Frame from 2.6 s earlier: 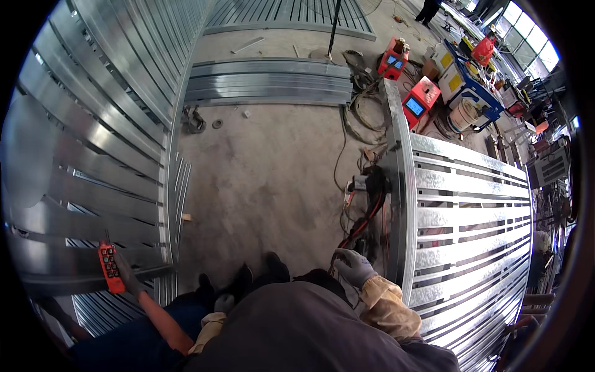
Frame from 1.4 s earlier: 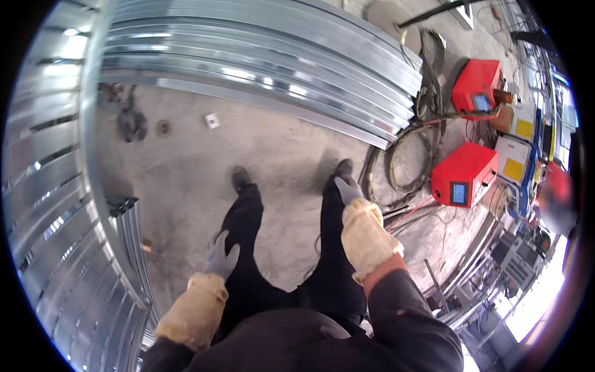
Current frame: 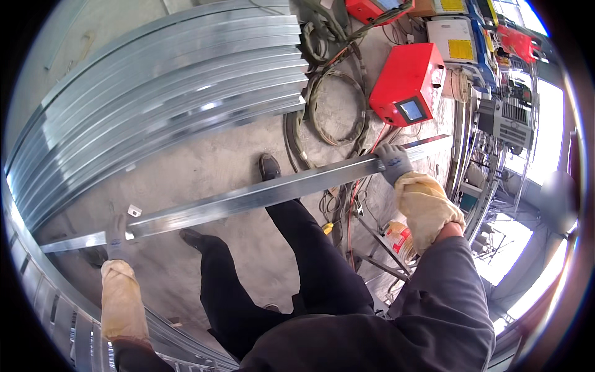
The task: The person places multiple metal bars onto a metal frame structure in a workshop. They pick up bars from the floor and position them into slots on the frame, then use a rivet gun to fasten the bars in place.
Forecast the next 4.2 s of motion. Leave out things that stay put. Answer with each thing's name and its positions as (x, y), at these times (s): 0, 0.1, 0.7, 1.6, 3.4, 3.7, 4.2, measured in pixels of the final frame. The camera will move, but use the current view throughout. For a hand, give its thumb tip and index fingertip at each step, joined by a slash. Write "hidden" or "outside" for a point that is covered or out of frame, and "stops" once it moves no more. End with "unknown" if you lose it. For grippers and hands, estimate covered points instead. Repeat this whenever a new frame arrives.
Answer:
long galvanized metal bar: (260, 195) (271, 196) (225, 229) hidden (301, 327) (295, 320) (304, 329)
left hand: (138, 237)/(125, 216) (145, 236)/(136, 215) (278, 251)/(281, 223) unknown
right hand: (382, 164)/(378, 152) (398, 165)/(395, 154) (473, 167)/(478, 157) unknown

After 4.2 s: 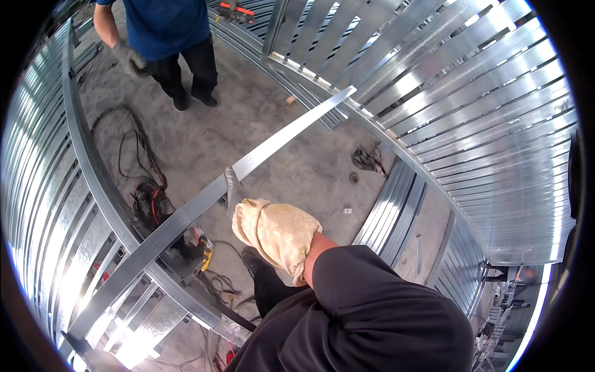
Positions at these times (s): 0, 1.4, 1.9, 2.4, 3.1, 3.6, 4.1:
long galvanized metal bar: (212, 193) (173, 175) outside stops
silver welding gun with black and orange hose: (196, 242) (196, 242) (196, 242) (190, 257) (232, 200) (349, 152) (370, 184)
left hand: (70, 321)/(71, 322) (98, 288)/(80, 279) (174, 271)/(145, 266) (180, 274)/(148, 268) (207, 241)/(180, 228) (343, 146)/(340, 140) (359, 129)/(359, 131)
right hand: (232, 182)/(222, 193) (160, 183)/(158, 187) (211, 211)/(214, 210) (162, 239)/(169, 225) (239, 162)/(237, 166) (345, 118)/(340, 112) (360, 196)/(353, 194)

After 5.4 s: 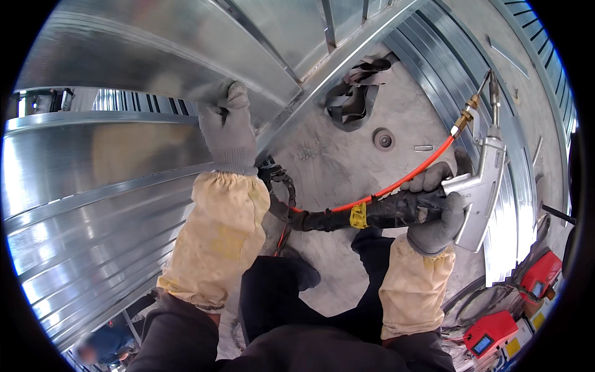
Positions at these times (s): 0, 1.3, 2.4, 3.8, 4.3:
silver welding gun with black and orange hose: (476, 191) (333, 165) (329, 151) (331, 160) (328, 156)
left hand: (236, 87)/(225, 83) (246, 78)/(225, 74) (246, 82)/(223, 79) (242, 94)/(229, 90) (243, 93)/(225, 87)
right hand: (457, 193)/(438, 175) (320, 168)/(304, 171) (316, 153)/(302, 158) (315, 167)/(303, 173) (306, 164)/(294, 173)

